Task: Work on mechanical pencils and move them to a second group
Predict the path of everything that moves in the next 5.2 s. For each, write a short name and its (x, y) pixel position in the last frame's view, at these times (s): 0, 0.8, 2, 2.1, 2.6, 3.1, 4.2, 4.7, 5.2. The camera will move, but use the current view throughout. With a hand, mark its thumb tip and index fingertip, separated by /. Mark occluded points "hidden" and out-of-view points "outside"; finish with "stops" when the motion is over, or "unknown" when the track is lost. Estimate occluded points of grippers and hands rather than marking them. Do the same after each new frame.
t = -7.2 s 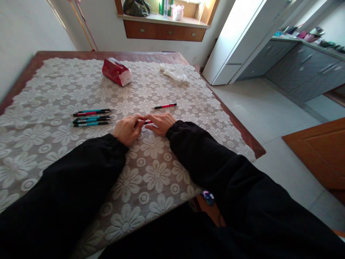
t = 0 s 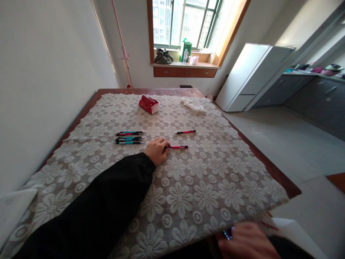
red and black mechanical pencil: (177, 147) hidden (173, 144) (172, 145) (171, 145) (166, 145) (170, 145) stops
left hand: (169, 148)/(170, 147) (159, 143)/(164, 142) (166, 147)/(166, 146) (166, 148)/(167, 147) (166, 148)/(168, 148) (159, 148)/(165, 142) (162, 148)/(164, 146) (164, 147)/(165, 146) (164, 146)/(166, 146)
right hand: (222, 231)/(215, 227) (178, 141)/(177, 144) (186, 139)/(182, 140) (183, 138)/(180, 139) (178, 142)/(173, 142) (181, 138)/(178, 139) (178, 143)/(178, 144) stops

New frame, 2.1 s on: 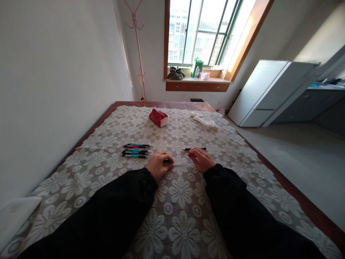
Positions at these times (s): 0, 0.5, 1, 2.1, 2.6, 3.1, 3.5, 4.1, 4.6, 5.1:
left hand: (173, 165)/(173, 164) (173, 165)/(174, 166) (165, 165)/(172, 158) (168, 165)/(170, 163) (170, 164)/(172, 163) (171, 164)/(172, 164) (172, 164)/(173, 164) (173, 164)/(174, 164) (177, 166)/(177, 162) (175, 164)/(176, 163)
right hand: (192, 156)/(189, 157) (186, 160)/(180, 160) (189, 155)/(186, 156) (186, 161)/(185, 162) (185, 162)/(184, 162) (187, 162)/(184, 163) (187, 164)/(184, 164) (184, 163)/(183, 164) stops

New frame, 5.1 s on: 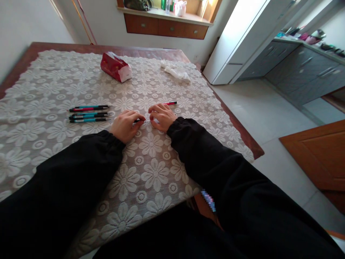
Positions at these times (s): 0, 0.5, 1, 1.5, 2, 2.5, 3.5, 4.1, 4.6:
left hand: (143, 122)/(145, 121) (142, 121)/(145, 120) (143, 124)/(145, 122) (144, 124)/(145, 122) (140, 122)/(144, 121) (141, 122)/(145, 121) (140, 120)/(143, 119) (140, 121)/(144, 119) (137, 125)/(152, 118)
right hand: (152, 121)/(151, 121) (151, 119)/(150, 120) (148, 120)/(148, 121) (149, 122)/(151, 123) (158, 116)/(149, 113) (154, 116)/(152, 117) (154, 114)/(151, 114) (152, 116)/(150, 115) (152, 117)/(147, 112)

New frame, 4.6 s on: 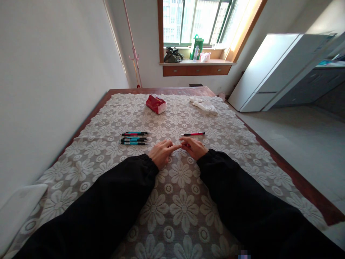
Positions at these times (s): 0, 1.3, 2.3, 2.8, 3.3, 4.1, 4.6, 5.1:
red and black mechanical pencil: (183, 147) (183, 147) (188, 145) (189, 145) (190, 146) (188, 146) (189, 143) (184, 146)
left hand: (168, 151)/(182, 147) (166, 148)/(178, 144) (171, 147)/(175, 147) (171, 147)/(176, 145) (172, 147)/(176, 146) (167, 150)/(183, 146) (165, 148)/(181, 144) (168, 148)/(180, 143)
right hand: (182, 146)/(178, 140) (183, 149)/(180, 147) (184, 144)/(183, 145) (185, 143)/(185, 145) (187, 143)/(186, 145) (184, 145)/(184, 144) (188, 143)/(186, 144) (182, 147)/(180, 145)

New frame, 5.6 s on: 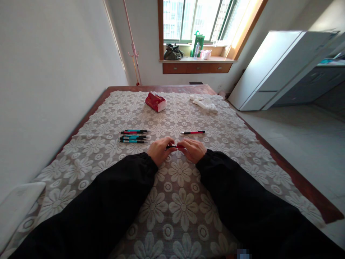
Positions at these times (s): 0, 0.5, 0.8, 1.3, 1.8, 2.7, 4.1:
right hand: (178, 149)/(178, 148) (178, 148)/(178, 148) (179, 149)/(177, 146) (180, 147)/(178, 146) (182, 142)/(181, 142) (183, 141)/(182, 144) (181, 144)/(182, 146)

